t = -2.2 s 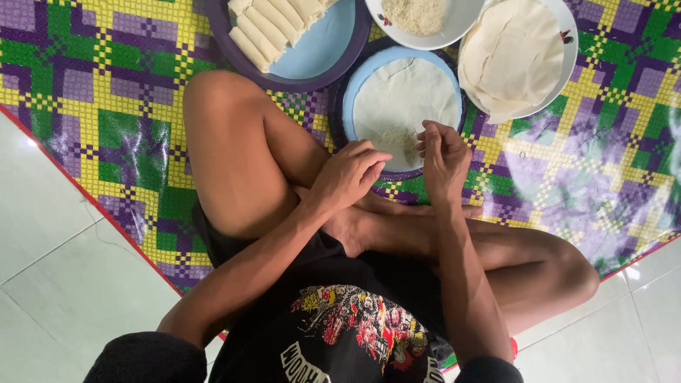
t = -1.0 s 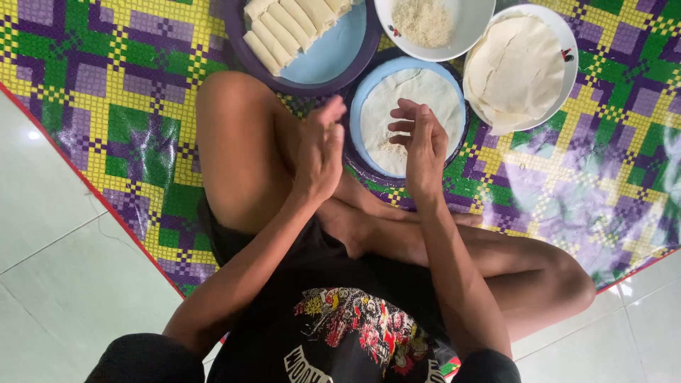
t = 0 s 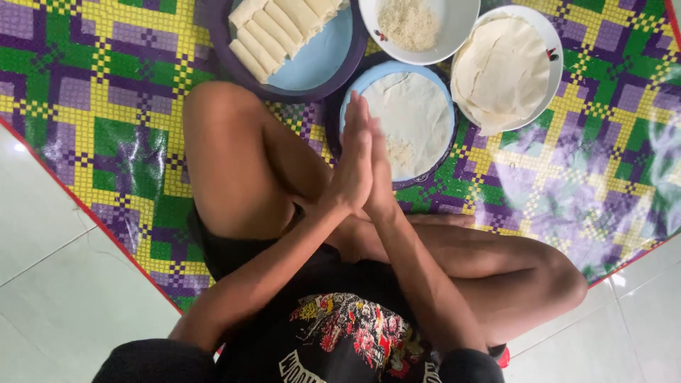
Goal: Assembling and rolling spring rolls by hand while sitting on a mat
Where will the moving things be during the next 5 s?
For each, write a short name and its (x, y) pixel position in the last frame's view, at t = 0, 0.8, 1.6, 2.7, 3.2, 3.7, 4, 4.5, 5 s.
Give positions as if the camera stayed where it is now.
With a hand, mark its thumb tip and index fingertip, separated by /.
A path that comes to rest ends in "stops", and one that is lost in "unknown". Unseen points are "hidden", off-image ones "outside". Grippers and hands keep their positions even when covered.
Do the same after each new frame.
left hand: (354, 125)/(340, 84) (385, 33)/outside (379, 142)/(382, 133) (373, 131)/(379, 120) (381, 136)/(390, 129) (382, 132)/(394, 125) (382, 133)/(394, 125) (387, 107)/(389, 105) (394, 35)/(405, 16)
right hand: (372, 131)/(355, 106) (414, 46)/(411, 44) (409, 162)/(407, 144) (370, 171)/(387, 138) (405, 152)/(404, 131) (403, 146)/(402, 149) (412, 147)/(409, 143) (420, 121)/(419, 112) (413, 42)/(410, 54)

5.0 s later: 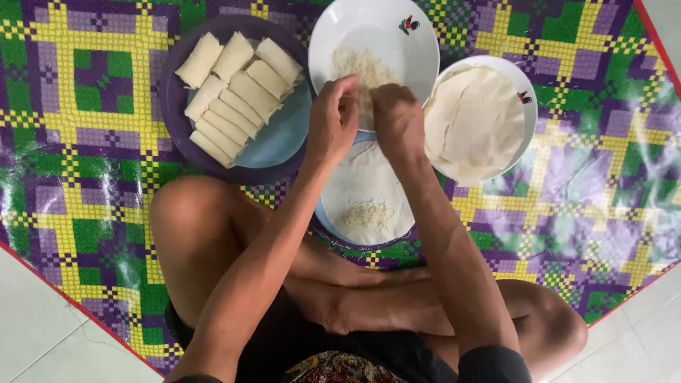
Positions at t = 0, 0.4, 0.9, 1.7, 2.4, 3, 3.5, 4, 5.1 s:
small portion of shredded filling: (367, 217) (367, 217) (373, 213) (370, 209) (372, 207) (371, 208) (376, 204) (374, 205) (373, 199)
left hand: (351, 93)/(358, 74) (377, 166)/(375, 157) (370, 204)/(368, 194) (365, 201)/(362, 196) (366, 200)/(362, 197) (365, 197)/(363, 195) (364, 202)/(363, 189) (360, 192)/(361, 185) (350, 97)/(363, 70)
right hand: (374, 92)/(373, 104) (378, 168)/(373, 163) (383, 205)/(378, 202) (382, 204)/(377, 195) (387, 201)/(377, 195) (390, 199)/(381, 194) (398, 204)/(389, 199) (394, 195)/(388, 188) (360, 88)/(363, 92)

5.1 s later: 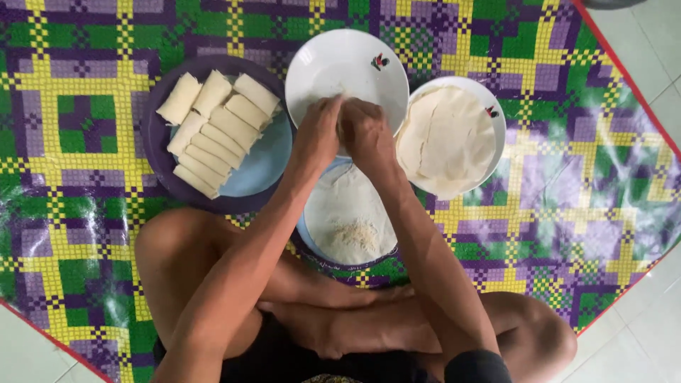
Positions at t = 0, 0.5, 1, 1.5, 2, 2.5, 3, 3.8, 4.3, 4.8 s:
small portion of shredded filling: (354, 236) (354, 236) (354, 236) (360, 248) (354, 250) (358, 254) (375, 254) (361, 263) (357, 277) (345, 271)
left hand: (332, 126)/(344, 98) (329, 129)/(341, 106) (356, 212)/(354, 203) (355, 238)/(352, 226) (339, 229)/(340, 226) (348, 228)/(348, 219) (364, 232)/(364, 219) (331, 224)/(338, 213) (336, 218)/(336, 208) (324, 131)/(329, 119)
right hand: (341, 119)/(343, 124) (365, 118)/(364, 111) (359, 209)/(359, 202) (374, 237)/(367, 225) (366, 236)/(363, 236) (370, 236)/(362, 230) (392, 225)/(384, 215) (376, 235)/(367, 227) (372, 230)/(367, 221) (358, 128)/(357, 115)

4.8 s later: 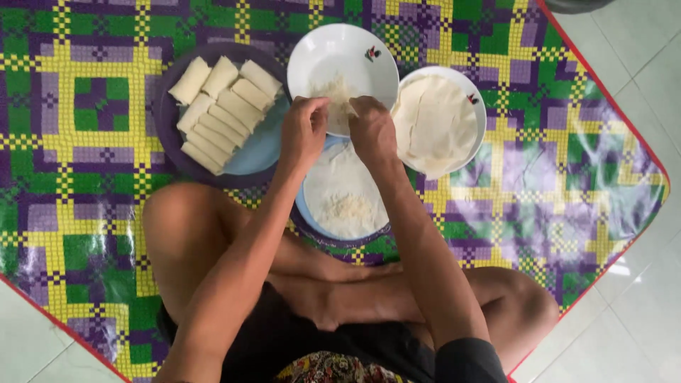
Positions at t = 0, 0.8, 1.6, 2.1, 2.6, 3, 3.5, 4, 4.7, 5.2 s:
small portion of shredded filling: (347, 207) (347, 207) (357, 197) (356, 204) (356, 204) (356, 204) (356, 204) (356, 204) (373, 204) (360, 190)
left hand: (323, 111)/(327, 101) (331, 144)/(336, 136) (341, 197)/(340, 183) (341, 195)/(342, 186) (338, 210)/(326, 223) (360, 224)/(345, 231) (345, 184)/(342, 186) (343, 195)/(344, 185) (371, 199)/(360, 183) (349, 189)/(345, 177)
right hand: (353, 112)/(352, 100) (349, 177)/(346, 168) (374, 192)/(368, 184) (382, 198)/(376, 189) (372, 214)/(376, 211) (379, 199)/(382, 214) (374, 199)/(371, 192) (389, 184)/(378, 171) (389, 171)/(384, 168) (372, 176)/(368, 170)

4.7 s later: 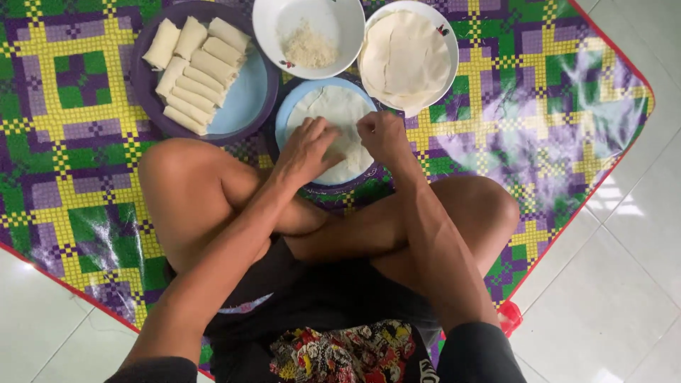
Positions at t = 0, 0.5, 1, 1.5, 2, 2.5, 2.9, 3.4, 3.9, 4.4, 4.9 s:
small portion of shredded filling: (347, 155) (331, 141) (331, 133) (315, 143) (315, 143) (315, 143) (322, 143) (327, 141) (335, 144) (345, 146) (326, 147)
left hand: (347, 154)/(335, 141) (327, 149)/(322, 138) (328, 142)/(321, 143) (302, 81)/(306, 75) (299, 84)/(301, 70) (326, 135)/(324, 133) (325, 147)/(322, 144) (324, 147)/(319, 146) (335, 145)/(329, 146) (345, 151)/(337, 149) (324, 156)/(318, 149)
right hand: (363, 131)/(359, 130) (346, 134)/(343, 130) (344, 138)/(345, 135) (324, 76)/(323, 67) (330, 68)/(331, 65) (336, 131)/(327, 131) (341, 143)/(336, 144) (349, 143)/(341, 139) (355, 137)/(345, 136) (364, 144)/(355, 140) (345, 154)/(336, 142)

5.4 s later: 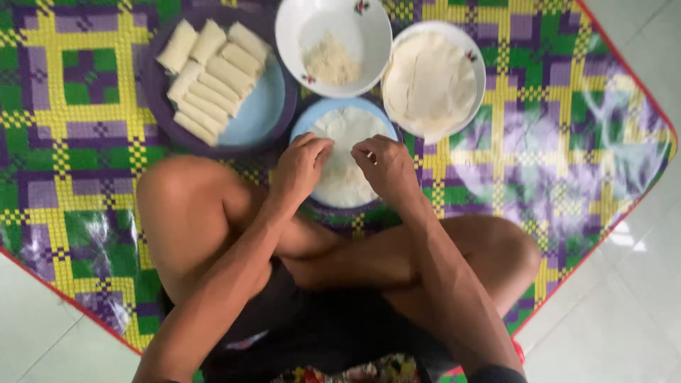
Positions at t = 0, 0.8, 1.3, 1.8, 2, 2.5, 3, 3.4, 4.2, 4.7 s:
small portion of shredded filling: (347, 176) (347, 176) (347, 176) (347, 163) (349, 163) (351, 165) (355, 162) (351, 162) (336, 171) (336, 171)
left hand: (329, 154)/(331, 150) (318, 78)/(321, 63) (345, 142)/(343, 136) (347, 160)/(343, 156) (340, 160)/(332, 161) (342, 167)/(337, 165) (351, 171)/(344, 159) (344, 174)/(340, 154) (311, 78)/(318, 68) (307, 67)/(312, 58)
right hand: (358, 154)/(356, 155) (351, 65)/(345, 65) (352, 142)/(347, 135) (359, 155)/(353, 156) (361, 156)/(357, 159) (363, 159)/(356, 155) (372, 159)/(363, 149) (369, 161)/(365, 156) (347, 87)/(342, 78) (339, 64)/(334, 62)

